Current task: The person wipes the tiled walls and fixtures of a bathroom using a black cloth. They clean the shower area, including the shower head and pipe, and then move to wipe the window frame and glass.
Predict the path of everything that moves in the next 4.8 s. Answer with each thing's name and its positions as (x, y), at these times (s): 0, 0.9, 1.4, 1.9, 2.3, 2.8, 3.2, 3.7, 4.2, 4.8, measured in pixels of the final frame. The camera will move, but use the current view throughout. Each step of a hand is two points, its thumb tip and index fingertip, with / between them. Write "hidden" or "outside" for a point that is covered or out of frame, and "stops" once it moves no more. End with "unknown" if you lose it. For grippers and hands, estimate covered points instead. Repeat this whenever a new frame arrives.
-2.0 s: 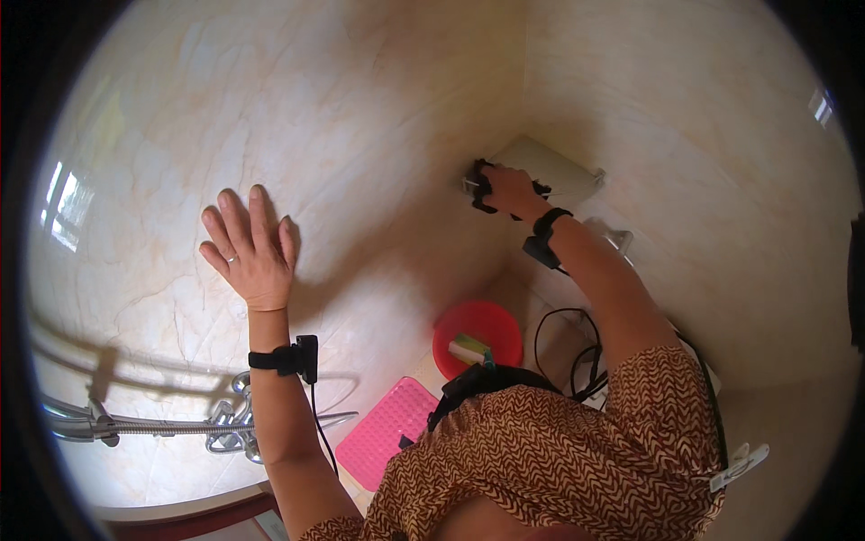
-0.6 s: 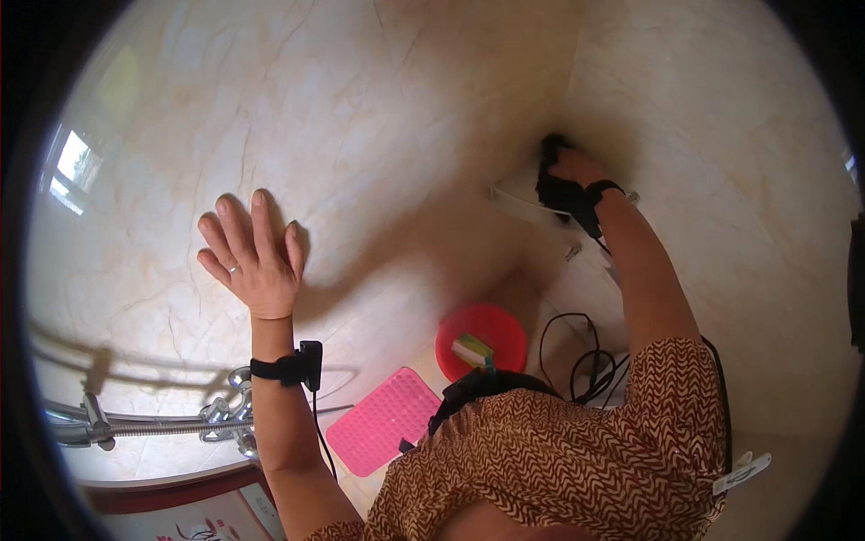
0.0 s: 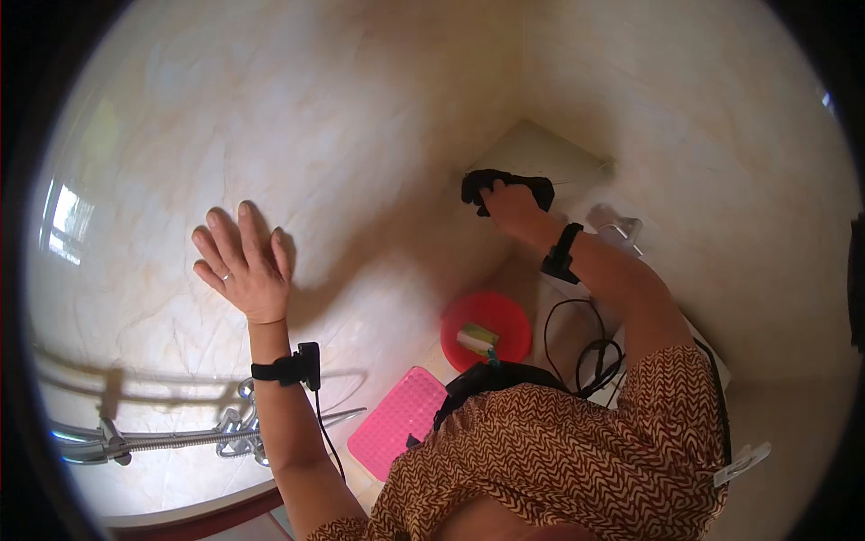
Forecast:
black cloth: (503, 189) (600, 197) (591, 176) (468, 186) (512, 190) (723, 112) hidden outside hidden hidden
left hand: (275, 231)/(244, 204) (275, 234)/(244, 207) (278, 231)/(249, 205) (278, 229)/(251, 203) (277, 233)/(248, 207) (279, 229)/(252, 202) (274, 233)/(249, 208) (269, 241)/(243, 215) (264, 246)/(236, 218) (267, 235)/(239, 209)
right hand: (497, 213)/(489, 194) (592, 207)/(599, 177) (603, 175)/(600, 146) (471, 186)/(474, 169) (523, 194)/(519, 174) (749, 125)/(765, 109) unknown

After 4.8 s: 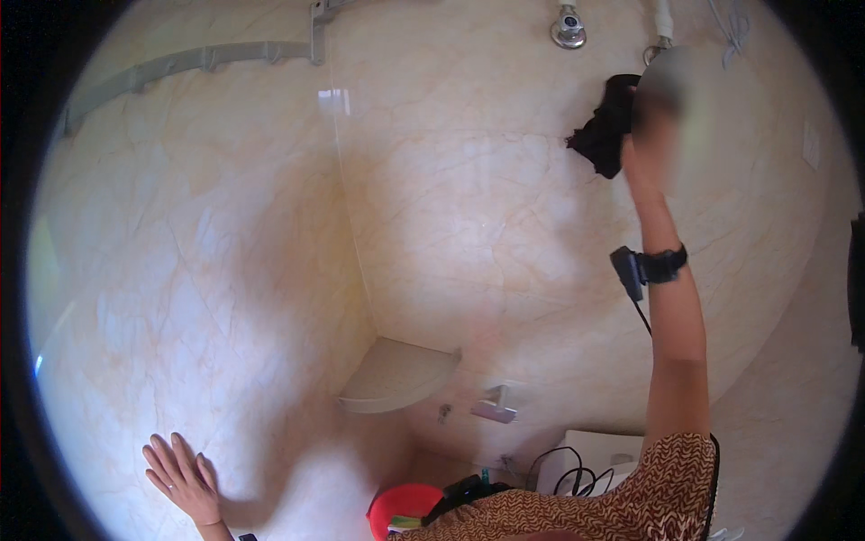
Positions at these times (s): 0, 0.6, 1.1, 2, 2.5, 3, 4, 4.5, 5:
black cloth: (619, 124) (615, 80) (581, 116) (583, 97) (522, 209) (486, 346) (758, 174) (763, 116) (774, 215)
left hand: (192, 456)/(169, 434) (188, 460)/(165, 441) (217, 462)/(189, 443) outside outside outside outside (305, 535)/(279, 531) (309, 533)/(280, 532)
right hand: (634, 119)/(635, 86) (616, 51)/(618, 21) (567, 113)/(559, 66) (600, 53)/(610, 42) (506, 202)/(499, 178) (483, 358)/(470, 351) (762, 171)/(784, 149) (768, 113)/(781, 87) (757, 168)/(771, 144)

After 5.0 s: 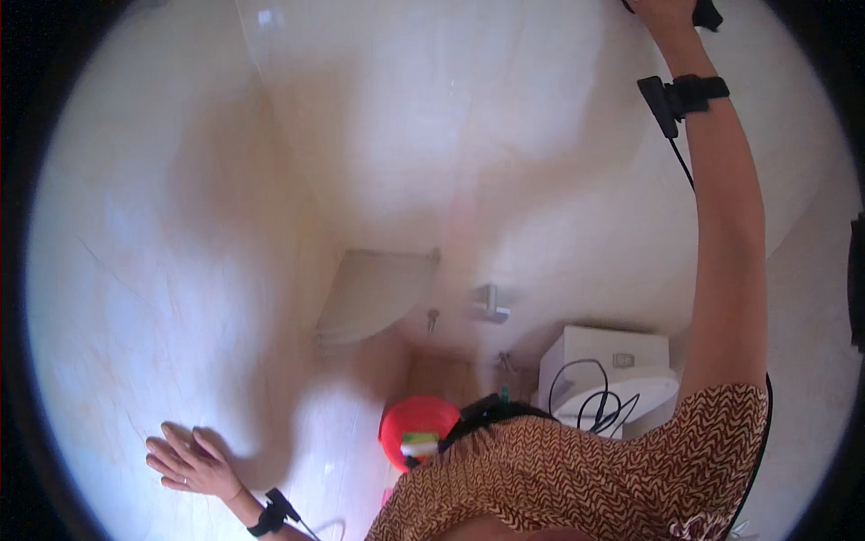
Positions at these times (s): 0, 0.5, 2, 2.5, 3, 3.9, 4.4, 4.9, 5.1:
black cloth: (689, 11) (494, 152) (409, 73) (781, 68) (606, 103) (675, 68) (656, 106) (635, 145) (594, 155)
left hand: (191, 432)/(162, 427) (196, 435)/(166, 427) (254, 400)/(221, 391) (238, 389)/(216, 381) (235, 385)/(209, 376) (291, 366)/(273, 350) (475, 302)/(456, 275) (487, 301)/(479, 299) (476, 293)/(475, 298)

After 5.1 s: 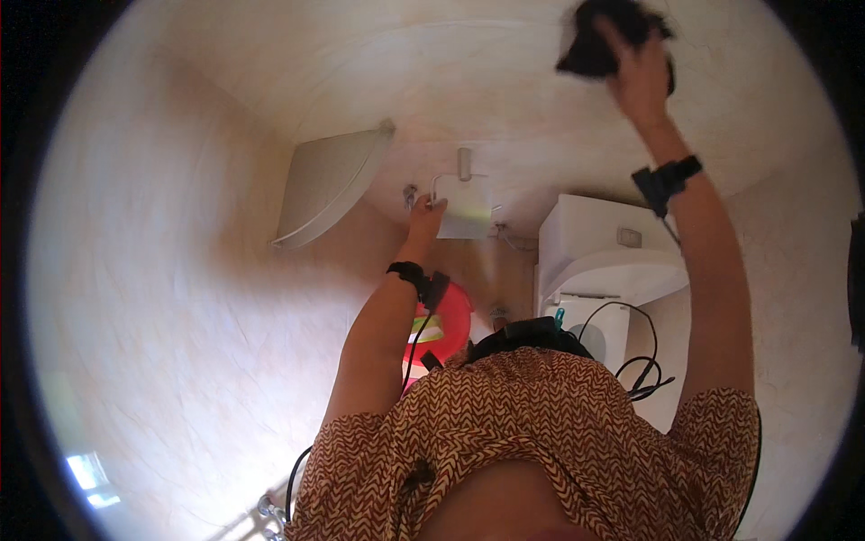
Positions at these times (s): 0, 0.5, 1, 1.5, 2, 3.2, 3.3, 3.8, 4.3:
black cloth: (611, 41) (432, 207) (438, 190) (511, 138) outside (705, 30) (711, 35) hidden hidden
chrome toilet paper holder cover: (464, 208) (452, 168) (454, 191) (455, 205) (453, 226) stops
left hand: (442, 196)/(440, 200) (385, 177)/(426, 174) (382, 173)/(423, 180) (409, 200)/(426, 206) (514, 133)/(508, 98) outside outside outside (580, 3)/outside
right hand: (609, 54)/(595, 18) (453, 214)/(416, 188) (459, 210)/(423, 164) (543, 147)/(507, 119) outside unknown

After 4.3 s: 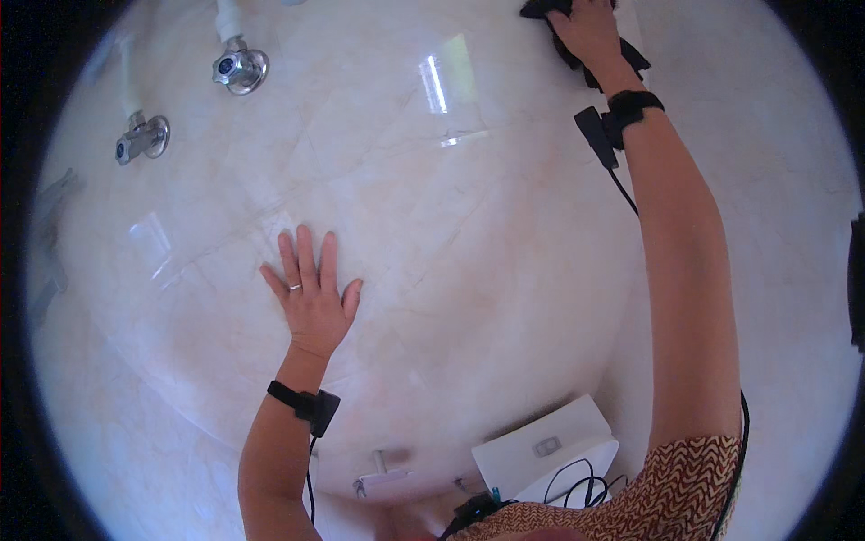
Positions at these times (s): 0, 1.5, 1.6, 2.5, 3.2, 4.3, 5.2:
black cloth: (581, 30) (632, 132) (646, 133) (383, 398) (624, 294) (437, 378) (623, 273)
left hand: (355, 277)/(326, 234) (369, 261)/(333, 210) (374, 257)/(339, 206) (359, 251)/(334, 203) (354, 254)/(330, 209) (414, 386)/(408, 372) (517, 330)/(526, 316)
right hand: (561, 13)/outside (605, 147)/(624, 123) (627, 144)/(645, 126) (383, 403)/(362, 390) (626, 271)/(631, 273) (436, 357)/(419, 382) (635, 269)/(643, 235)

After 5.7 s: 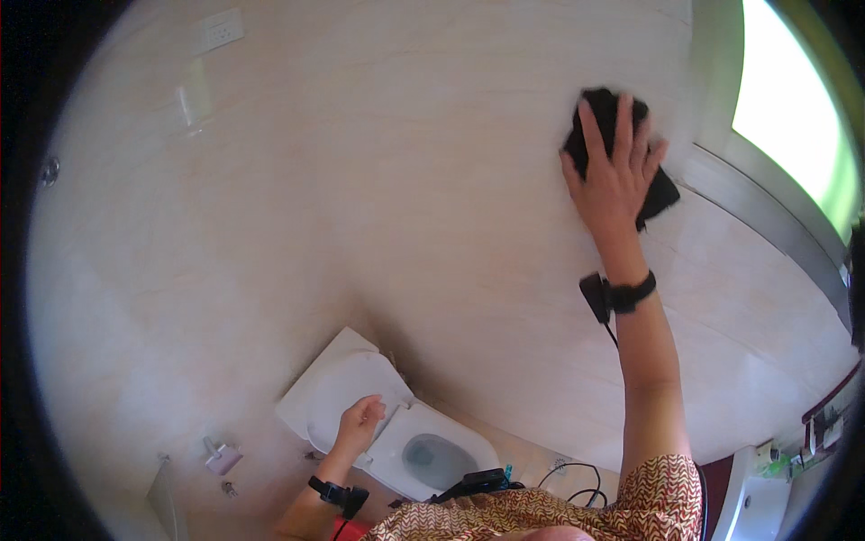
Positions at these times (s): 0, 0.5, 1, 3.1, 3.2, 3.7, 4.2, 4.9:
black cloth: (616, 151) (525, 96) (708, 133) (737, 118) (582, 188) (605, 292) (585, 339) (564, 384)
left hand: (379, 409)/(380, 399) (359, 469)/(355, 459) (214, 405)/(190, 380) (116, 305)/(75, 268) (109, 314)/(68, 278) (110, 320)/(71, 287) (119, 311)/(84, 276) outside
right hand: (571, 153)/(582, 106) (486, 110)/(461, 70) (685, 137)/(688, 95) (697, 79)/(725, 46) (572, 184)/(559, 148) (607, 303)/(594, 284) unknown

